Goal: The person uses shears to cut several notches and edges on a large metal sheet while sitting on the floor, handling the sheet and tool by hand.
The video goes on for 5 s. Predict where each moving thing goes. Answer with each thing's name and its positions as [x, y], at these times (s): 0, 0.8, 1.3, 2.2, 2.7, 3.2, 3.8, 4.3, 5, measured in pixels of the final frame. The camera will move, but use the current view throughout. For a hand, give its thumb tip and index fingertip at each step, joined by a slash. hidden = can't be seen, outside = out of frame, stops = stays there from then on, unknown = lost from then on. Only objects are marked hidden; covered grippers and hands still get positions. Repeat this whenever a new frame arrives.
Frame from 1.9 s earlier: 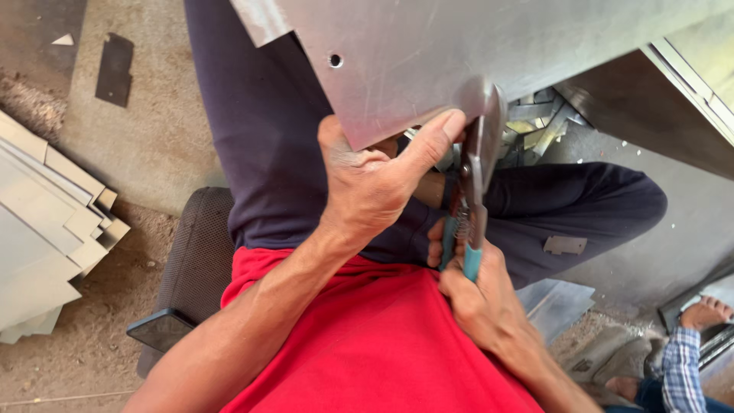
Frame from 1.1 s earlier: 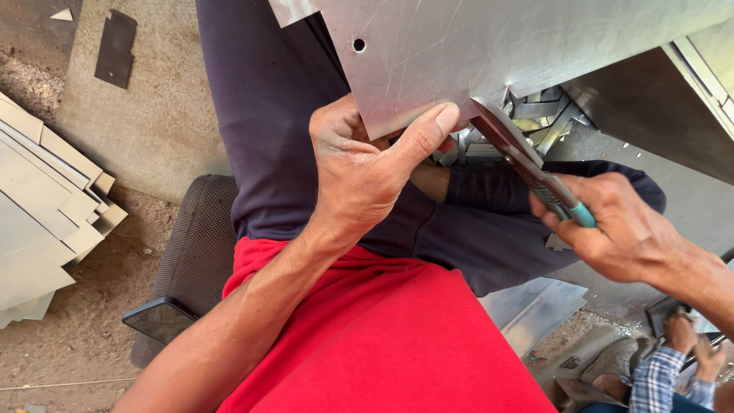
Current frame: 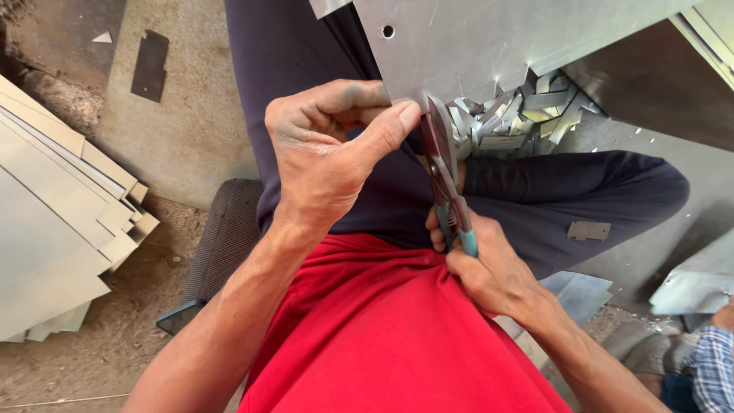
teal-handled metal shears: [445, 178] [426, 210] stops
large notched metal sheet with folded edge: [493, 34] outside outside hidden hidden hidden hidden hidden hidden
large flat metal sheet with corner hole: [719, 21] [719, 21] [719, 21] [719, 21] hidden outside outside outside outside
small dark notched metal template: [588, 231] [588, 231] [588, 231] [588, 231] [588, 231] [588, 231] [641, 216] [649, 237] outside
left hand: [406, 111]/[403, 99] [437, 40]/[446, 60] outside unknown
right hand: [454, 256]/[434, 226] [489, 277]/[501, 245] [660, 141]/[649, 125] outside outside [571, 183]/[602, 166] [605, 211]/[593, 203] [627, 225]/[615, 212] [694, 196]/[705, 195]

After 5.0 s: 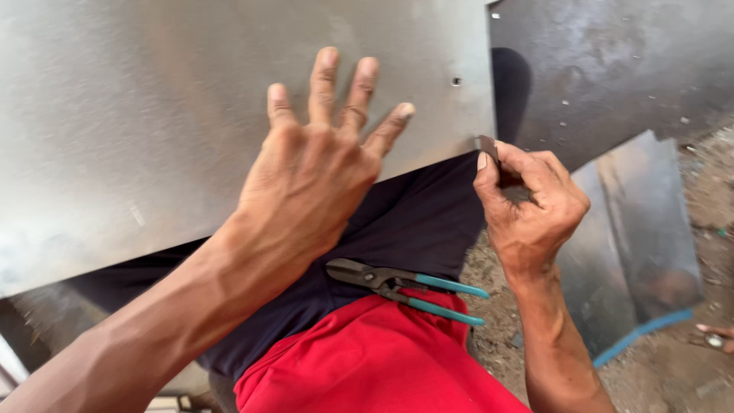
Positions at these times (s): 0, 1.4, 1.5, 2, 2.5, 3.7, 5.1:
teal-handled metal shears: [390, 282] [390, 282] [390, 282] [390, 282] [408, 265] [305, 238] [398, 239]
large flat metal sheet with corner hole: [235, 109] [245, 124] [248, 127] [248, 131] [277, 149] [144, 229] [241, 174]
small dark notched metal template: [487, 151] [493, 160] [489, 159] [485, 182] [448, 194] stops
left hand: [337, 167]/[401, 103] [341, 170]/[409, 111] [341, 173]/[409, 109] [349, 165]/[412, 110] [398, 153]/[415, 158] [178, 333]/[180, 304] [321, 197]/[326, 181]
right hand: [483, 154]/[495, 143] [502, 167]/[505, 154] [491, 157]/[499, 147] [487, 153]/[492, 147] [464, 286]/[468, 269] [390, 262]/[373, 245] [379, 308]/[365, 289]

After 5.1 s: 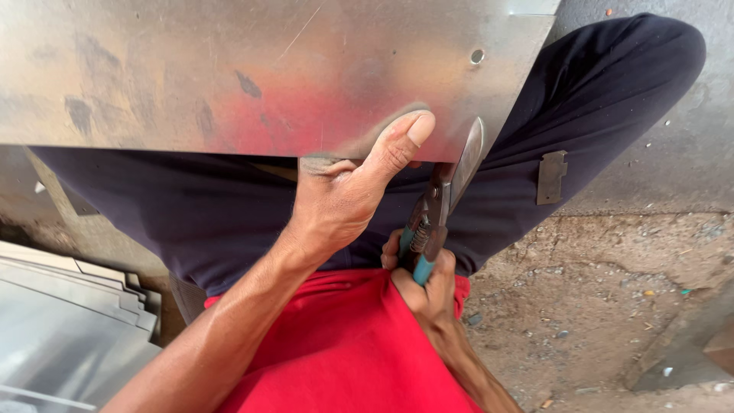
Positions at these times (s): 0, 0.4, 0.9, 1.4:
teal-handled metal shears: [439, 204] [433, 196] [435, 186] [532, 220]
large flat metal sheet with corner hole: [287, 69] [266, 89] [262, 64] [174, 46]
left hand: [416, 136]/[418, 116] [403, 155]/[406, 145] [400, 162]/[403, 171] [403, 101]/[381, 87]
right hand: [402, 272]/[391, 247] [399, 263]/[386, 242] [399, 234]/[391, 216] [487, 268]/[477, 255]

